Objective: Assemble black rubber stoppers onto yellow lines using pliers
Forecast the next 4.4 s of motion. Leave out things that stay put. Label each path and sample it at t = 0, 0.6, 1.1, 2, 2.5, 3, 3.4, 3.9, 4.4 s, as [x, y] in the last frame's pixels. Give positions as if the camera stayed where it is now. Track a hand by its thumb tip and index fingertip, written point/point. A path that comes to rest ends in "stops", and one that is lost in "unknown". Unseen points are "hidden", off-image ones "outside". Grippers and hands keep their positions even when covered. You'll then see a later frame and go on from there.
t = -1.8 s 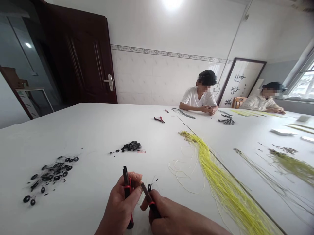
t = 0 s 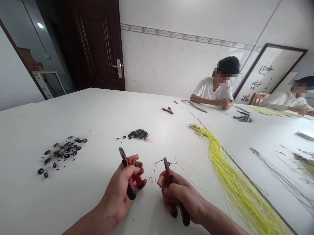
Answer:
red and black pliers: [128, 167] [154, 189] [171, 225] [158, 191] [155, 186] [157, 187] [155, 185] stops
red and black pliers: [170, 178] [171, 175] [173, 174] [173, 177] [171, 185] stops
yellow line with black stopper: [163, 161] [167, 159] [168, 157] [171, 161] [169, 168] stops
left hand: [139, 167]/[138, 158] [162, 195]/[164, 199] outside/[170, 224] [152, 208]/[164, 199] [165, 187]/[167, 188] [166, 186]/[175, 183] [164, 184]/[173, 180] [166, 183]/[175, 183] [165, 181]/[171, 196]
right hand: [169, 193]/[161, 183] [166, 190]/[165, 182] [168, 188]/[166, 180] [168, 191]/[166, 184] [164, 205]/[159, 194] [162, 205]/[157, 194] [161, 203]/[155, 191] [163, 205]/[156, 194] [163, 208]/[155, 195]

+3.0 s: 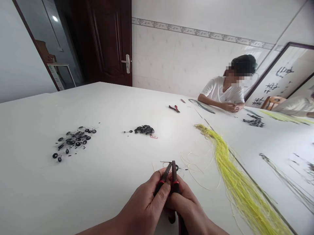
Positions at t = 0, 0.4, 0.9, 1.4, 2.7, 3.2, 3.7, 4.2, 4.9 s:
left hand: [172, 181]/[180, 179] [170, 178]/[178, 176] [173, 178]/[181, 179] [171, 176]/[176, 191] [167, 171]/[172, 193] [165, 171]/[169, 193] [166, 171]/[168, 193] [166, 172]/[167, 193] [164, 172]/[166, 196]
right hand: [166, 198]/[162, 188] [165, 197]/[159, 185] [167, 199]/[161, 188] [167, 202]/[160, 189] [172, 204]/[168, 194] [172, 204]/[169, 193] [172, 206]/[168, 196] [171, 208]/[167, 196] [170, 210]/[165, 197]

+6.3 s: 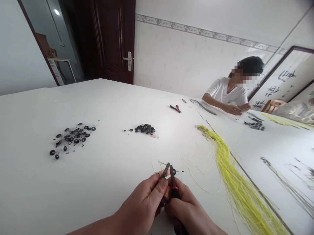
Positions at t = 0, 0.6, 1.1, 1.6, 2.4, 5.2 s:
red and black pliers: [163, 178] [164, 179] [165, 181] [167, 185] [165, 180] [163, 181]
red and black pliers: [174, 189] [179, 188] [178, 192] [180, 198] [176, 191] [173, 192]
left hand: [170, 178]/[170, 196] [163, 172]/[173, 201] [174, 183]/[177, 199] [174, 184]/[173, 205] [173, 183]/[176, 194] [169, 186]/[175, 189]
right hand: [172, 209]/[165, 199] [182, 222]/[179, 206] [176, 217]/[172, 204] [175, 223]/[172, 210] [175, 215]/[167, 199] [164, 209]/[162, 196]

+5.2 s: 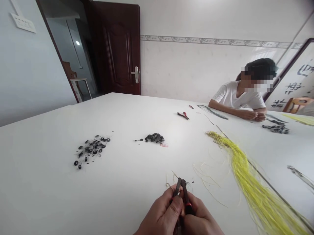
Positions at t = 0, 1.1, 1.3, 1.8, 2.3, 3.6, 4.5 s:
left hand: [183, 196]/[190, 201] [186, 194]/[192, 205] [184, 190]/[188, 211] [185, 192]/[186, 210] [183, 191]/[186, 213] [185, 193]/[189, 209] [189, 195]/[197, 200]
right hand: [180, 222]/[177, 207] [187, 225]/[179, 209] [189, 228]/[181, 211] [188, 226]/[181, 212] [189, 228]/[181, 214] [188, 227]/[179, 214] [189, 228]/[177, 211]

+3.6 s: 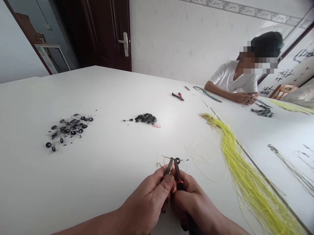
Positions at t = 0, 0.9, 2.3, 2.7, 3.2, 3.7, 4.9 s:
red and black pliers: [167, 172] [166, 175] stops
left hand: [175, 173]/[178, 189] [179, 176]/[187, 179] [177, 178]/[184, 176] [177, 176]/[186, 175] [177, 177]/[183, 179] [177, 176]/[187, 176] [179, 177]/[187, 179]
right hand: [176, 204]/[167, 194] [176, 206]/[165, 191] [174, 203]/[161, 188] stops

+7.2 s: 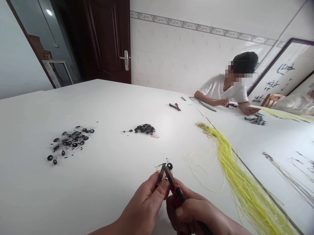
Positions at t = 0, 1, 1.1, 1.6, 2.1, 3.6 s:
red and black pliers: [159, 180] [156, 179] [150, 170] [150, 163] [158, 170] [147, 173]
red and black pliers: [177, 188] [182, 176] [184, 172] [187, 171] [188, 171] [191, 173]
yellow line with black stopper: [169, 166] [156, 167] [161, 173] [161, 175] hidden [165, 182]
left hand: [169, 177]/[178, 182] [169, 177]/[172, 177] [163, 171]/[165, 166] [157, 165]/[160, 156] [166, 175]/[171, 164] [164, 173]/[164, 164]
right hand: [183, 216]/[171, 211] [182, 194]/[177, 191] [181, 186]/[178, 183] [180, 180]/[180, 179] [181, 181]/[180, 179] [179, 178]/[177, 169]

